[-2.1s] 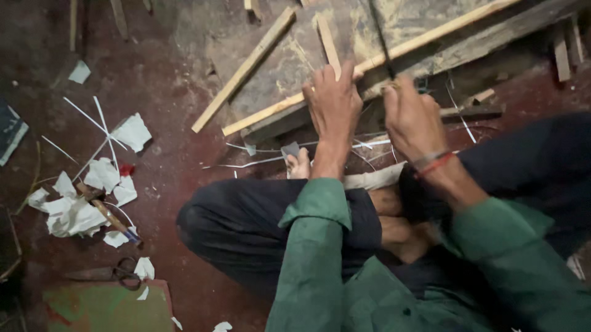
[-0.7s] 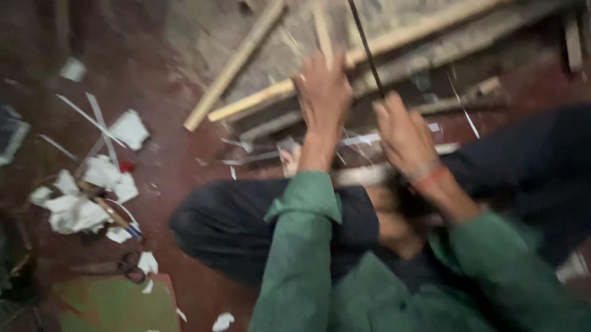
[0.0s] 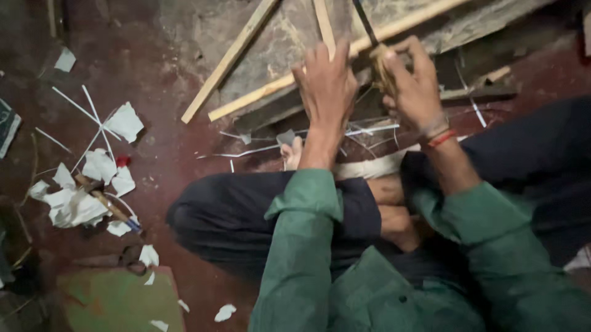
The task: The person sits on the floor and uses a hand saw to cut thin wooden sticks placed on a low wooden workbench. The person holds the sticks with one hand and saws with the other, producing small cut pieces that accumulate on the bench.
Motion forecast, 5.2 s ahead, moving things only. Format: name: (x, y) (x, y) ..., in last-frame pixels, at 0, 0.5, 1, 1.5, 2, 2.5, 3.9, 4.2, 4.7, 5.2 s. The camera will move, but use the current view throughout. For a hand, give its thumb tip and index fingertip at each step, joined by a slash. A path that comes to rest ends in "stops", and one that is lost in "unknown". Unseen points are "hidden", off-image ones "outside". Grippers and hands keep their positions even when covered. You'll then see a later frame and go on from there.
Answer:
hand saw: (373, 41) (374, 60) (373, 64) (376, 75) (371, 62) (359, 47) (366, 53) (363, 42) (369, 63) (374, 95)
long wooden stick: (365, 42) (392, 50) (375, 33) (393, 40) (392, 36) (385, 33) (388, 34) (394, 34) (396, 38) (400, 50)
left hand: (343, 69)/(344, 46) (345, 72)/(346, 38) (337, 61)/(338, 40) (341, 73)/(343, 56) (342, 75)/(343, 51) (339, 79)/(340, 58) (338, 76)/(339, 59) (342, 81)/(342, 55) (337, 79)/(336, 63) (340, 76)/(340, 61)
right hand: (392, 66)/(396, 66) (378, 82)/(385, 71) (383, 80)/(380, 81) (386, 79)/(393, 62) (385, 79)/(387, 87) (378, 85)/(376, 89) (387, 86)/(395, 78) (386, 79)/(388, 78) (381, 91)/(379, 88) (382, 109)/(381, 111)

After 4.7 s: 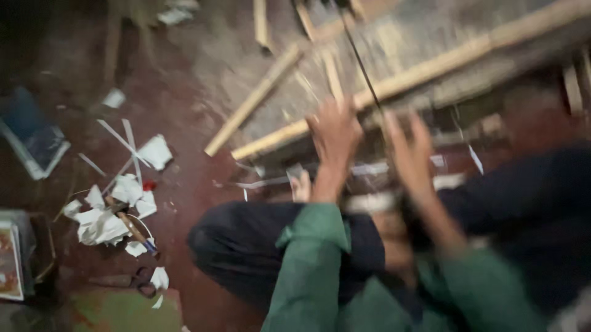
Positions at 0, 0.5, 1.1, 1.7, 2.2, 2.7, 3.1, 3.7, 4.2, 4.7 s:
hand saw: (377, 101) (381, 130) (377, 115) (379, 121) (381, 130) (372, 92) (378, 125) (380, 133) (377, 106) (368, 87)
long wooden stick: (402, 81) (405, 92) (399, 84) (403, 92) (405, 93) (390, 82) (401, 93) (400, 100) (387, 75) (377, 77)
left hand: (347, 114)/(347, 101) (350, 112)/(351, 99) (352, 109)/(349, 100) (351, 108)/(352, 90) (350, 111)/(351, 94) (352, 112)/(352, 103) (351, 110)/(352, 90) (349, 108)/(353, 89) (350, 107)/(347, 93) (353, 110)/(352, 98)
right hand: (387, 126)/(386, 124) (389, 143)/(388, 145) (388, 138)/(386, 134) (385, 125)/(383, 124) (385, 130)/(385, 123) (387, 123)/(385, 121) (386, 129)/(384, 120) (384, 130)/(386, 120) (387, 118)/(394, 113) (386, 122)/(387, 122)

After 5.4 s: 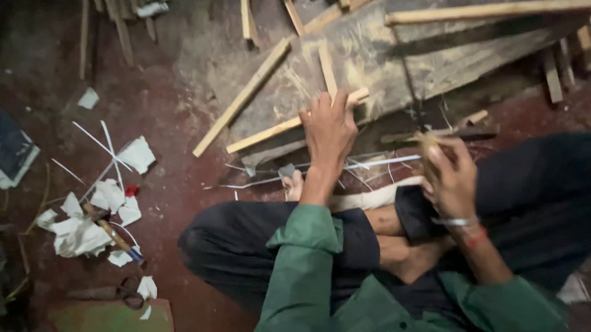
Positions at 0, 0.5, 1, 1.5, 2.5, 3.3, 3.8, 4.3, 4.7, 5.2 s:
hand saw: (418, 115) (432, 126) (427, 130) (496, 26) (415, 50) (377, 57) (491, 45) (471, 59) (462, 55) (462, 57)
long wooden stick: (489, 12) (489, 12) (489, 12) (489, 12) (399, 76) (424, 60) (379, 81) stops
short wooden stick piece: (297, 121) (296, 129) outside (224, 48) stops
medium wooden stick: (241, 97) (241, 97) (241, 97) (241, 97) (228, 101) (205, 50) (368, 118) (348, 129) (340, 120) (333, 112)
left hand: (353, 104)/(347, 92) (332, 97)/(328, 98) outside (347, 120)/(317, 97) (240, 113)/(219, 92) (233, 71)/(224, 57) (350, 126)/(360, 103) (289, 133)/(265, 133) (285, 127)/(266, 129) (282, 121)/(257, 124)
right hand: (433, 152)/(431, 147) (444, 162)/(443, 154) (442, 170)/(439, 160) (497, 62)/(509, 37) (433, 78)/(443, 58) (423, 63)/(413, 45) (456, 87)/(473, 57) (435, 94)/(445, 81) (430, 86)/(440, 67) (423, 79)/(436, 68)

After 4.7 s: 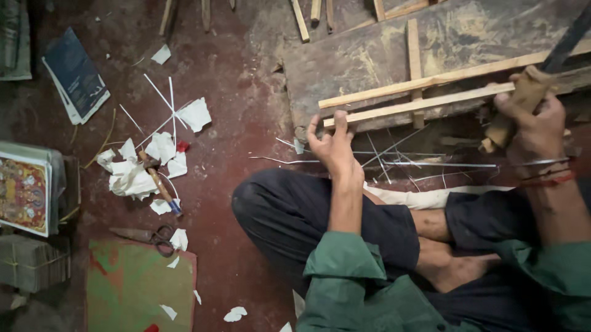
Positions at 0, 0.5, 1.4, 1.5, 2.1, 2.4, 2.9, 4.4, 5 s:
hand saw: (549, 65) (549, 66) (563, 69) (561, 64) (460, 58) (466, 55) (468, 52) (451, 64) (450, 58)
long wooden stick: (455, 75) (455, 75) (449, 74) (448, 74) (453, 71) (440, 71) (446, 68) (511, 71) (489, 67)
medium wooden stick: (418, 105) (414, 98) (413, 94) (412, 95) (403, 92) (407, 87) (409, 85) (419, 94) (406, 93)
left hand: (342, 113)/(319, 113) (340, 106)/(312, 107) (335, 101)/(320, 96) (335, 100)/(320, 96) (335, 99)/(320, 95) (339, 95)/(321, 91) (342, 92)/(319, 88) (332, 119)/(336, 101) (321, 102)/(318, 95)
right hand: (505, 93)/(520, 76) (498, 85)/(514, 75) (509, 84)/(533, 72) (505, 88)/(535, 73) (509, 85)/(504, 51) (497, 80)/(500, 53) (517, 81)/(508, 49) (495, 86)/(494, 60) (502, 81)/(498, 53)

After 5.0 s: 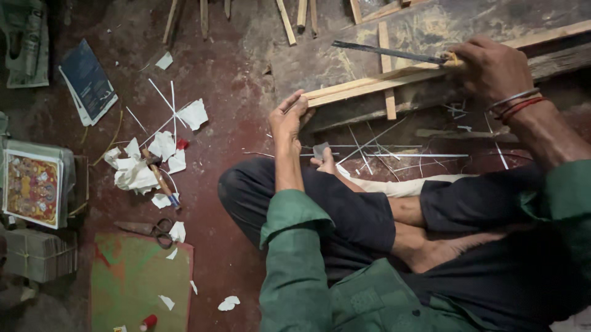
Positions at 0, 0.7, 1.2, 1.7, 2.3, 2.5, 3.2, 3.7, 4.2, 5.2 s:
hand saw: (416, 57) (420, 60) (395, 70) (409, 72) (412, 103) (472, 61) (411, 75) (454, 81) (427, 77) (432, 84)
long wooden stick: (441, 61) (448, 62) (442, 65) (461, 57) (443, 59) (437, 61) (417, 62) (437, 62) (441, 61) (442, 67)
medium wooden stick: (377, 87) (379, 87) (356, 98) (356, 101) (357, 97) (355, 97) (351, 97) (352, 97) (350, 99) (353, 102)
left hand: (304, 98)/(303, 92) (378, 97)/(371, 70) (380, 96)/(385, 75) (387, 94)/(388, 70) (381, 95)/(383, 71) (376, 96)/(380, 74) (368, 95)/(374, 71) (374, 95)/(379, 72) (369, 96)/(376, 72) (367, 100)/(376, 74)
right hand: (462, 76)/(455, 51) (458, 73)/(455, 52) (440, 79)/(429, 62) (421, 86)/(434, 66) (408, 111)/(415, 92) (446, 84)/(469, 69) (400, 110)/(420, 95) (461, 102)/(449, 100) (437, 86)/(438, 89) (439, 87)/(439, 91)

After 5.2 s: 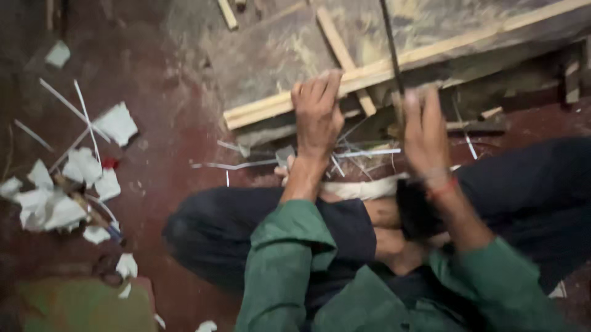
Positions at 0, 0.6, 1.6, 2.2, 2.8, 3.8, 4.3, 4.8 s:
hand saw: (397, 78) (401, 83) (396, 83) (451, 41) (456, 39) (457, 40) (457, 41) (390, 63)
long wooden stick: (406, 58) (404, 55) (396, 39) (414, 50) (417, 57) (426, 49) (430, 47) (436, 42)
medium wooden stick: (310, 100) (311, 99) (303, 92) (257, 1) (250, 79) stops
left hand: (327, 98)/(334, 69) (327, 89)/(335, 61) (324, 89)/(331, 59) (253, 49)/(246, 30) (281, 53)/(259, 31) (338, 66)/(331, 75) (365, 80)/(342, 80) (367, 70)/(342, 79)
right hand: (406, 83)/(404, 85) (410, 85)/(413, 93) (416, 112)/(416, 121) (419, 66)/(449, 36) (435, 59)/(454, 28) (433, 51)/(453, 24) (430, 57)/(455, 14) (402, 96)/(399, 96)

